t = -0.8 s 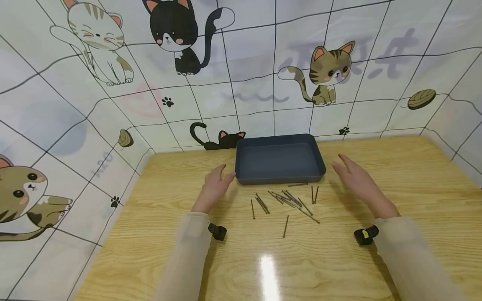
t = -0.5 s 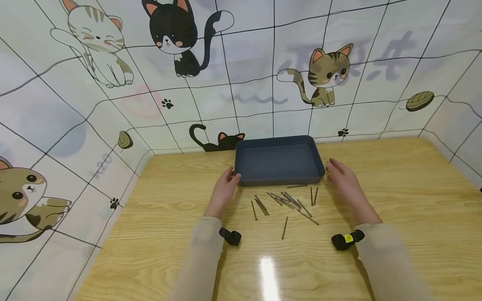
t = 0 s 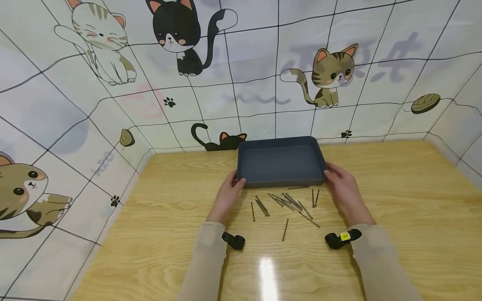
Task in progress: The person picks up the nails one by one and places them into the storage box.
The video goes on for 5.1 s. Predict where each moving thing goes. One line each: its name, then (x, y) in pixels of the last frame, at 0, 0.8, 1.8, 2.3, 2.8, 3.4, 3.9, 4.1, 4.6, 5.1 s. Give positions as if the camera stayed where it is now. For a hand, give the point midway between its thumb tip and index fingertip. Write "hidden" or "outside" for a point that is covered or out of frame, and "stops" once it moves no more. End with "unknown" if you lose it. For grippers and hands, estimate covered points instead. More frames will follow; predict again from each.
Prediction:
long metal nail: (262, 204) (262, 204) (262, 206) (261, 208) hidden hidden (262, 173) (264, 174) stops
left hand: (244, 173) (250, 191) (261, 205) (263, 209) (262, 204) (267, 178) (267, 172) (272, 173) (273, 178) (274, 179)

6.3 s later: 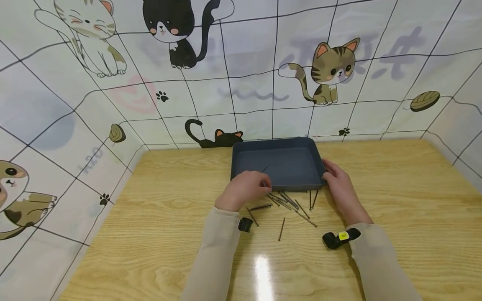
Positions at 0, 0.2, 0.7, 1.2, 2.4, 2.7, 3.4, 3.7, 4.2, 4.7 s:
long metal nail: (261, 207) (261, 207) hidden hidden hidden (269, 182) (276, 177) (278, 171) (276, 171) (270, 172)
left hand: (274, 190) (272, 198) (270, 208) (271, 210) (275, 197) (274, 185) (283, 175) (279, 170) (275, 171) (274, 174)

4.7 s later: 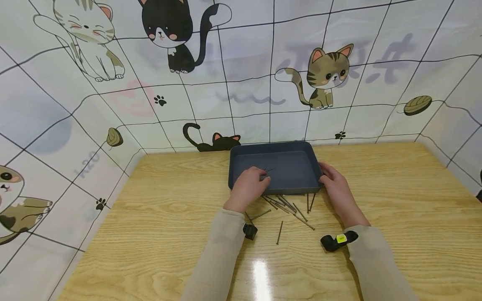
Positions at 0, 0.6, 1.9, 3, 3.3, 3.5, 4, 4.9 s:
left hand: (271, 177) (272, 181) (269, 187) (269, 211) (273, 210) (274, 211) (274, 210) (274, 192)

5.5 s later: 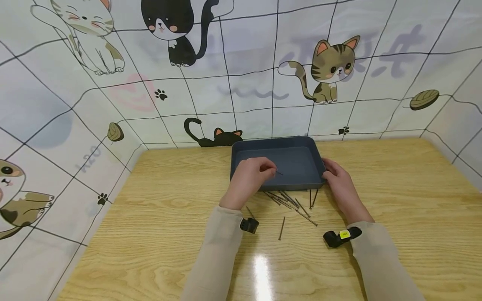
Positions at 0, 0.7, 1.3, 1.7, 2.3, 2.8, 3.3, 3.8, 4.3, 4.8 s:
long metal nail: (277, 172) (261, 164) stops
left hand: (279, 171) (263, 164) (265, 172) (265, 175) (266, 174) (267, 171) (276, 177) (283, 197) (278, 199) (280, 203)

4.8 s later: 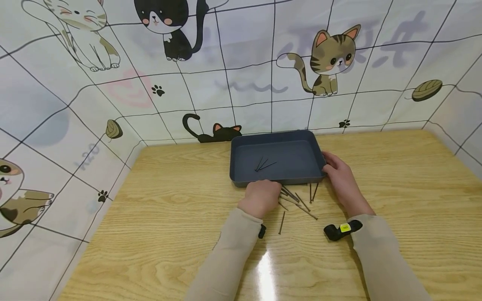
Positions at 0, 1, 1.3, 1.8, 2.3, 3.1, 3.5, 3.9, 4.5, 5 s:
long metal nail: hidden (283, 190) (282, 184) (275, 171) (252, 162) (254, 163) (254, 161) (254, 158) (249, 148) (249, 148)
left hand: (279, 198) (280, 197) (283, 187) (281, 172) (257, 159) (255, 172) (260, 174) (260, 174) (264, 168) (276, 179)

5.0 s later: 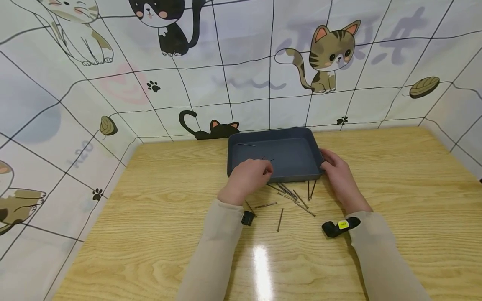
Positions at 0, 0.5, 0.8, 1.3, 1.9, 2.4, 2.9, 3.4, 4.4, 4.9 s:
long metal nail: (276, 188) hidden hidden hidden (279, 195) (280, 194) (277, 181) (269, 164) (261, 160) (260, 161)
left hand: (275, 176) (284, 194) (284, 197) (283, 194) (280, 196) (280, 199) (278, 186) (274, 166) (264, 163) (264, 167)

